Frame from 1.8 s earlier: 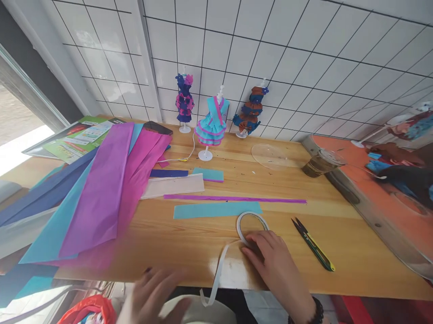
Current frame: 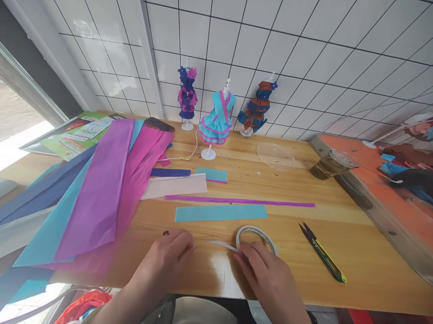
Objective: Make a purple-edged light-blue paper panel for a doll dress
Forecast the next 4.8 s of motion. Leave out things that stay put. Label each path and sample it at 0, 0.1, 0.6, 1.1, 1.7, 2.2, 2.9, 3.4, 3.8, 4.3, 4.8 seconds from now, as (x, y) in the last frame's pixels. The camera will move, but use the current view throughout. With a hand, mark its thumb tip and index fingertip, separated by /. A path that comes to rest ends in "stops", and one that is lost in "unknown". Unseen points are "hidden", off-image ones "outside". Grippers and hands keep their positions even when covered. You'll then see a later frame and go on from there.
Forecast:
white double-sided tape roll: (256, 243) (256, 244) (261, 245) (257, 239) (253, 218) (262, 225) (274, 234) (276, 227) (277, 222) (279, 217) (280, 217)
white tape backing strip: (213, 242) (213, 243) (216, 251) (210, 242) (198, 222) (202, 221) (206, 229) (205, 227) (206, 227) (205, 224) (205, 223)
left hand: (190, 242)/(191, 254) (190, 242)/(193, 250) (193, 246)/(201, 248) (182, 235)/(185, 242) (174, 221)/(170, 232) (182, 229)/(184, 237) (179, 227)/(178, 238) (177, 227)/(176, 236) (177, 226)/(175, 235) stops
right hand: (240, 257)/(238, 255) (240, 258)/(238, 257) (244, 259)/(243, 257) (246, 253)/(248, 246) (239, 221)/(240, 227) (242, 225)/(243, 227) (266, 229)/(270, 231) (270, 227)/(265, 229) (265, 224)/(269, 235) (254, 218)/(263, 225) (256, 212)/(263, 225)

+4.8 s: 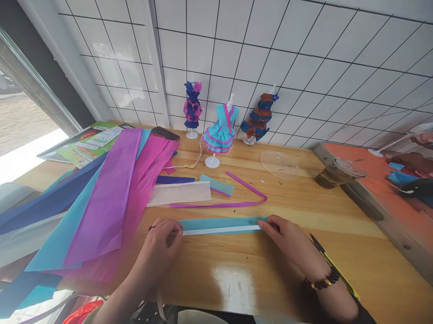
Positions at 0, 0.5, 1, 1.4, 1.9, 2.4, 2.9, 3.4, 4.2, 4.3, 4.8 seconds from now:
left hand: (180, 231)/(179, 240) (179, 232)/(178, 241) (178, 232)/(178, 242) (176, 228)/(175, 239) (175, 229)/(173, 239) (174, 229)/(173, 238) (174, 229)/(173, 237) (175, 229)/(173, 239) (163, 233)/(170, 234) stops
right hand: (260, 222)/(268, 235) (258, 222)/(264, 235) (257, 224)/(263, 236) (256, 223)/(264, 237) (254, 224)/(260, 235) stops

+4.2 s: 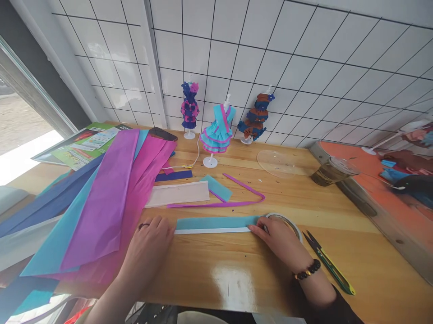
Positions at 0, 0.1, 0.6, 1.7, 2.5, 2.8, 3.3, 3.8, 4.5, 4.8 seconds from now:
white double-sided tape roll: (283, 229) (283, 229) (283, 229) (284, 229) (291, 224) (300, 225) (303, 226) (303, 225) (303, 233) (300, 235)
left hand: (162, 233)/(169, 234) (162, 233)/(168, 234) (165, 232)/(167, 237) (253, 266)/(246, 237) (257, 260)/(249, 235) (258, 261)/(250, 234) (260, 262)/(249, 236) (259, 261)/(249, 236) (260, 258)/(249, 233) (257, 259)/(251, 236)
right hand: (251, 225)/(259, 234) (251, 225)/(259, 234) (252, 226)/(259, 234) (252, 225)/(259, 232) (280, 227)/(282, 229) (279, 225)/(283, 229) (278, 225)/(282, 227) (279, 225)/(280, 227) (267, 224)/(282, 229) (260, 241)/(260, 228)

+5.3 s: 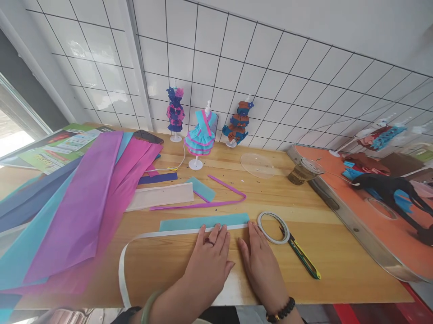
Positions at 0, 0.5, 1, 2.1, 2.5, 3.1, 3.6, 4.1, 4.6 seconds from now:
white tape backing strip: (183, 232) (183, 232) (183, 232) (183, 232) (183, 232) (146, 236) (149, 234) (173, 214) (250, 212)
left hand: (235, 260)/(231, 235) (235, 262)/(230, 237) (234, 262)/(229, 237) (174, 256)/(176, 233) (144, 252)/(150, 236) (132, 240)/(133, 248) (123, 237)/(135, 237) (138, 232)/(155, 216) (146, 252)/(163, 239)
right hand: (241, 243)/(248, 224) (255, 242)/(256, 228) (267, 229)/(269, 229) (220, 254)/(216, 236) (189, 262)/(187, 241) (144, 278)/(143, 246) (163, 248)/(154, 241) (182, 228)/(176, 235) (254, 227)/(254, 225)

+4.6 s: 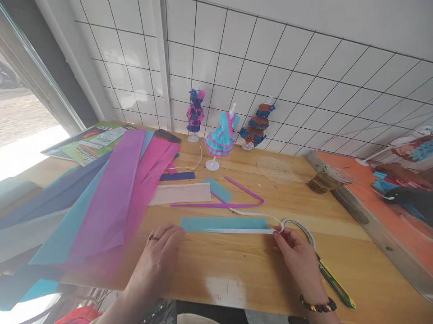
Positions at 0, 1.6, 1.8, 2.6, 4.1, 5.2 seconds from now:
long narrow purple paper strip: (240, 205) (240, 205) (240, 205) (243, 212) (272, 268) (261, 248)
white tape backing strip: (270, 217) (352, 240) (357, 240) stops
left hand: (169, 244)/(184, 234) (180, 236)/(184, 226) (179, 236)/(180, 223) (176, 232)/(176, 221) (208, 262)/(200, 274) (186, 246)/(198, 243)
right hand: (274, 232)/(273, 230) (368, 241)/(372, 241) (361, 229)/(365, 221) (267, 211)/(263, 211) (316, 259)/(306, 267) (310, 255)/(305, 255)

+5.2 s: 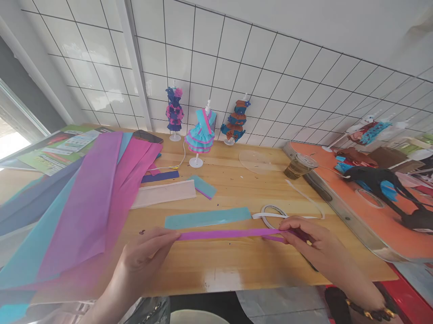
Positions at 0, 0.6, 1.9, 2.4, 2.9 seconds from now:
long narrow purple paper strip: (240, 233) (227, 229) (198, 316) (206, 270) (218, 253)
left hand: (170, 243)/(181, 238) (157, 230)/(156, 222) unknown
right hand: (282, 233)/(279, 234) (273, 235)/(269, 236) outside/(197, 307) (223, 269)/(225, 275) (269, 238)/(272, 248)

